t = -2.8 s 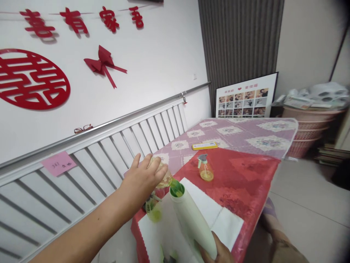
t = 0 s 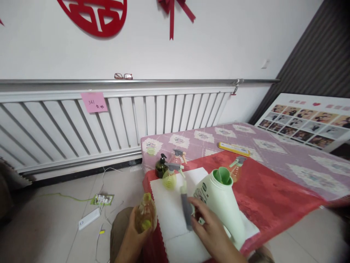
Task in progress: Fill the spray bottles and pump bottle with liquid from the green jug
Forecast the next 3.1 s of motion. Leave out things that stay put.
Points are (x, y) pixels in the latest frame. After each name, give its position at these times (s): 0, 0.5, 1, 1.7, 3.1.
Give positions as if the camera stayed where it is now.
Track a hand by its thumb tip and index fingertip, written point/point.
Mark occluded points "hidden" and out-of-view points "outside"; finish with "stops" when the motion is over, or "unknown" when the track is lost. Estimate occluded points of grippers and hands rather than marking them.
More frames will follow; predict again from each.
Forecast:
round yellow-green spray bottle: (145, 215) (166, 222) (173, 226) (174, 227) (177, 230)
grey and green trigger spray head: (187, 207) (244, 187) (210, 190) (198, 201) (196, 206)
left hand: (151, 223)/(138, 204) (168, 241)/(158, 205) (176, 247)/(165, 206) (177, 252)/(167, 205) (178, 254)/(170, 210)
right hand: (191, 215)/(184, 201) (234, 198)/(230, 189) (205, 201)/(199, 190) (195, 210)/(187, 199) (189, 215)/(185, 206)

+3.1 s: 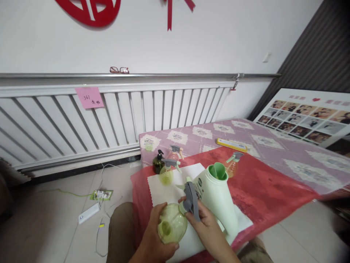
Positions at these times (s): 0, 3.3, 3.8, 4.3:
round yellow-green spray bottle: (172, 223) hidden hidden (225, 158)
grey and green trigger spray head: (190, 200) hidden hidden (255, 153)

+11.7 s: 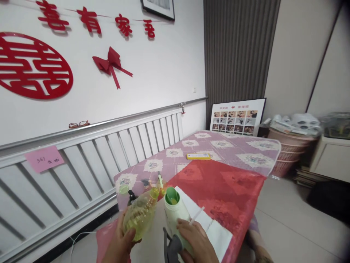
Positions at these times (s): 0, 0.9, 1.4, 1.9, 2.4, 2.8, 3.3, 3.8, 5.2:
ribbed yellow spray bottle: (139, 214) (143, 197) (142, 196) (142, 195) (143, 194) stops
left hand: (133, 223)/(131, 206) (140, 200)/(135, 188) (138, 199)/(132, 184) (138, 198)/(132, 181) (139, 197)/(133, 178) stops

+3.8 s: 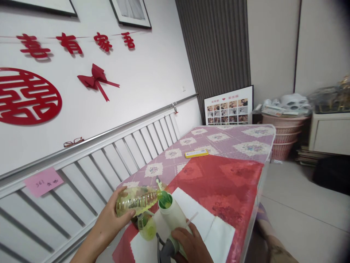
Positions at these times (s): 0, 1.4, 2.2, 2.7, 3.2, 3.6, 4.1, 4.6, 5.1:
ribbed yellow spray bottle: (136, 201) (136, 200) (135, 199) (136, 198) (137, 196) (138, 194) (141, 189) (149, 184) (132, 210)
grey and green trigger spray head: (168, 248) (168, 250) (168, 250) (168, 250) (168, 250) (168, 250) (168, 250) (168, 250) (190, 240)
left hand: (132, 207)/(126, 187) (132, 206)/(125, 186) (131, 205)/(126, 184) (131, 203)/(127, 183) (132, 201)/(127, 180) (133, 199)/(130, 178) (137, 195)/(133, 171) (146, 193)/(147, 168) (129, 215)/(123, 198)
right hand: (172, 246)/(171, 236) (172, 249)/(171, 237) (174, 248)/(172, 236) (174, 247)/(172, 237) (172, 247)/(172, 237) (173, 247)/(172, 237) (172, 245)/(171, 236) (174, 244)/(172, 235) (192, 240)/(187, 227)

